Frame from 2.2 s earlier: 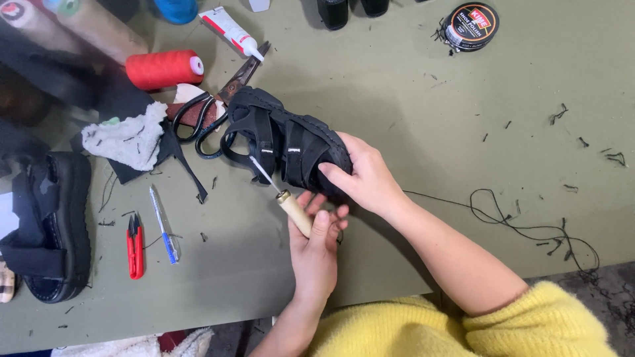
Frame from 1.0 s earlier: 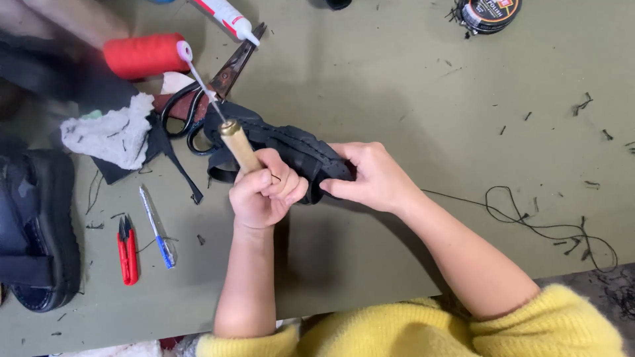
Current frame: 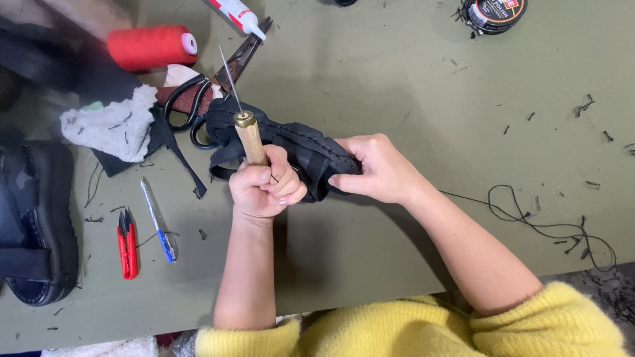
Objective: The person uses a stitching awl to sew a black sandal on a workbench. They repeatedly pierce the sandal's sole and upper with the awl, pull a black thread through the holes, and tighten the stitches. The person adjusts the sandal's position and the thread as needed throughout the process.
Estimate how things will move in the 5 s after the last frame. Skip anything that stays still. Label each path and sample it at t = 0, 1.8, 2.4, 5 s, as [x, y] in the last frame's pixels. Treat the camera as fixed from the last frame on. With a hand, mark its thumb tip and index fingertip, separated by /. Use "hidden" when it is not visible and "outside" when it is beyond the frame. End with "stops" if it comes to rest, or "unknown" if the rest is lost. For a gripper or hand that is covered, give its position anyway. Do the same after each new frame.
wooden-handled stitching awl: [247, 127] [203, 121] [210, 123] [217, 139]
black strappy sandal with white labels: [288, 152] [297, 136] stops
long black thread: [493, 205] [582, 82] [589, 81] [428, 143]
left hand: [269, 176]/[272, 182] [236, 142]/[244, 145] [248, 143]/[257, 146] [258, 165]/[261, 169]

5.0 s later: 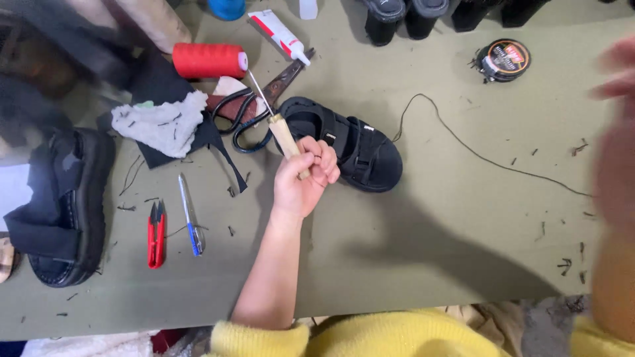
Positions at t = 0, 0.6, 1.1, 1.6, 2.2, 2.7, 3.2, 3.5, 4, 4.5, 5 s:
wooden-handled stitching awl: [281, 130] [279, 128] [321, 165] [329, 160] [288, 142] [288, 153] [282, 173] [279, 179] [274, 188] [247, 166] [246, 183]
long black thread: [466, 147] [470, 145] [482, 157] [472, 150] [479, 139] [540, 110] [536, 117] stops
left hand: [313, 156]/[313, 160] [312, 161]/[316, 163] [349, 194]/[349, 196] [357, 187]/[355, 190] [316, 173]/[322, 175] [327, 184]/[324, 197] [327, 194]/[321, 208] [329, 198]/[322, 209] [328, 204]/[321, 212] [297, 187]/[301, 180] [271, 199]/[254, 184]

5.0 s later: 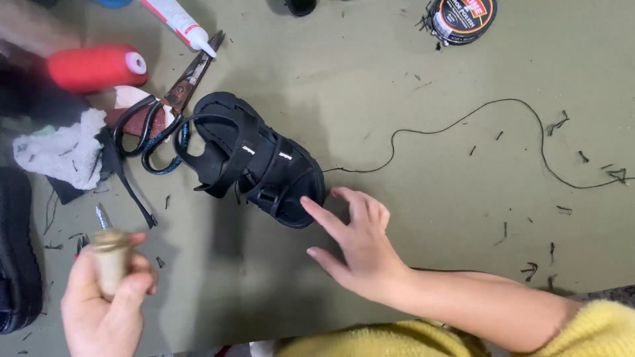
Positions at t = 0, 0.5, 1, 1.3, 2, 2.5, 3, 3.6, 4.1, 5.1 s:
wooden-handled stitching awl: [111, 252] [262, 222] [260, 217] [260, 217] [253, 214] [265, 205] [258, 203] [263, 202] stops
black strappy sandal with white labels: [258, 159] [260, 158] [258, 156] [257, 155] [255, 155] [249, 155] [243, 148] [242, 148] [243, 147] [237, 147]
left hand: [142, 270]/[135, 243] [260, 239]/[238, 231] [257, 229]/[234, 227] [252, 227]/[233, 223] [248, 227]/[225, 228] [260, 213]/[224, 221] [253, 212]/[222, 209] [259, 209]/[227, 208] [259, 207]/[229, 208] [267, 204]/[228, 218]
right hand: [315, 244]/[307, 201] [325, 247]/[317, 195] [326, 243]/[319, 192] [327, 245]/[318, 192] [327, 245]/[318, 191] [327, 260]/[324, 197] [329, 258]/[320, 199] [330, 254]/[319, 199] [331, 252]/[320, 200] [327, 246]/[313, 204]

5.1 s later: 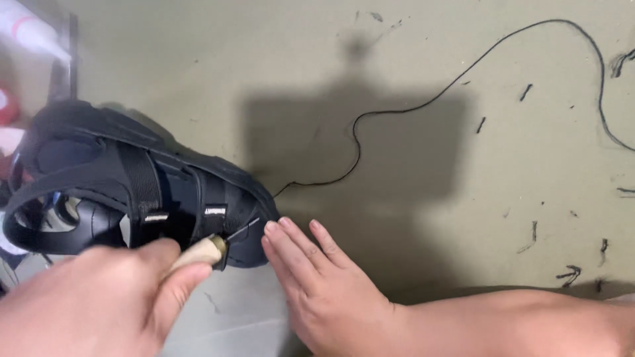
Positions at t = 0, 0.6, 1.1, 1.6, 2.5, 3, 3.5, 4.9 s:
wooden-handled stitching awl: [204, 253] [188, 242] [190, 248] [183, 237] [195, 251] [198, 244] [200, 248] [168, 288]
black strappy sandal with white labels: [149, 186] [155, 187] [158, 186] [164, 184] [160, 185] [157, 185] [151, 188] [143, 225]
left hand: [202, 262]/[158, 292] [181, 256]/[134, 283] [180, 274]/[145, 273] [175, 243]/[142, 273] [195, 268]/[156, 270] [197, 259]/[157, 276] [207, 257]/[172, 274] [175, 303]/[149, 294]
right hand: [295, 292]/[265, 244] [303, 296]/[262, 245] [304, 295]/[263, 246] [298, 293]/[259, 247] [303, 291]/[265, 243] [306, 284]/[266, 239] [299, 281]/[265, 239] [294, 296]/[260, 290]

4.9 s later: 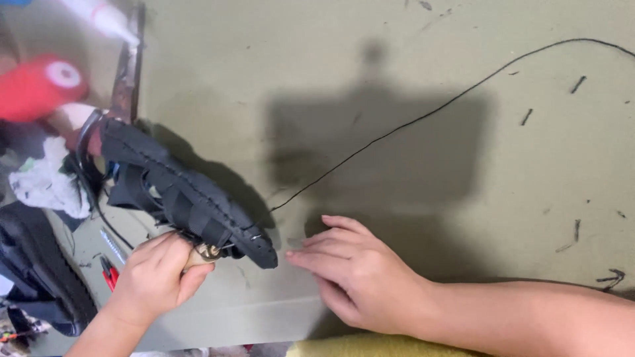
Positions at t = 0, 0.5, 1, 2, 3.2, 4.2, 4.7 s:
wooden-handled stitching awl: [201, 255] [207, 251] [223, 237] [244, 242] [254, 228] [257, 222] [262, 220]
black strappy sandal with white labels: [184, 195] [187, 194] [204, 214] [212, 217] stops
left hand: [207, 269]/[184, 259] [210, 264]/[187, 258] [217, 262]/[204, 275] [230, 267]/[240, 291] [254, 261]/[232, 272] [252, 250]/[248, 272] [262, 252]/[247, 264]
right hand: [320, 269]/[289, 259] [314, 275]/[286, 263] [255, 245]/[294, 212] [273, 220]/[298, 213] [277, 213]/[297, 205] [279, 212]/[290, 205] [281, 211]/[291, 205]

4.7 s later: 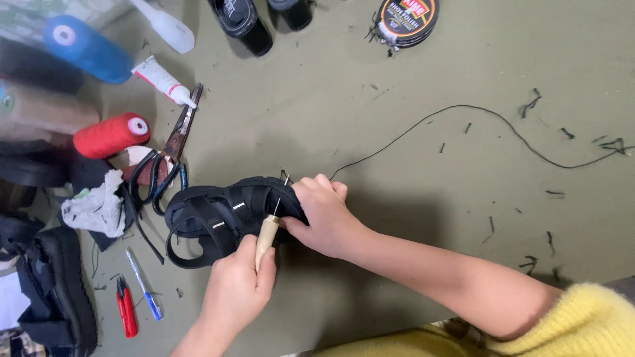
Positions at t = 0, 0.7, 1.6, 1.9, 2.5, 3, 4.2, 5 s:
wooden-handled stitching awl: [269, 229] [285, 198] [266, 209] [265, 210] [263, 210] [271, 203] [267, 204] [272, 200]
black strappy sandal with white labels: [236, 216] [247, 175] [226, 186] [225, 188] [225, 187] [232, 183] [228, 187] [236, 182]
long black thread: [458, 105] [458, 105] [450, 71] [467, 9] [373, 88] [346, 152] [434, 158] [456, 154]
left hand: [268, 253]/[254, 264] [290, 216]/[278, 224] [273, 227]/[255, 238] [272, 228]/[255, 238] [271, 227]/[254, 238] [277, 224]/[268, 232] [264, 220]/[274, 234] [265, 212]/[277, 224]
right hand: [284, 218]/[291, 214] [322, 145]/[313, 108] [423, 90]/[425, 115] outside/[485, 17] [303, 52]/[305, 28] [290, 148]/[286, 141] [292, 167]/[285, 152] [293, 202]/[295, 153]

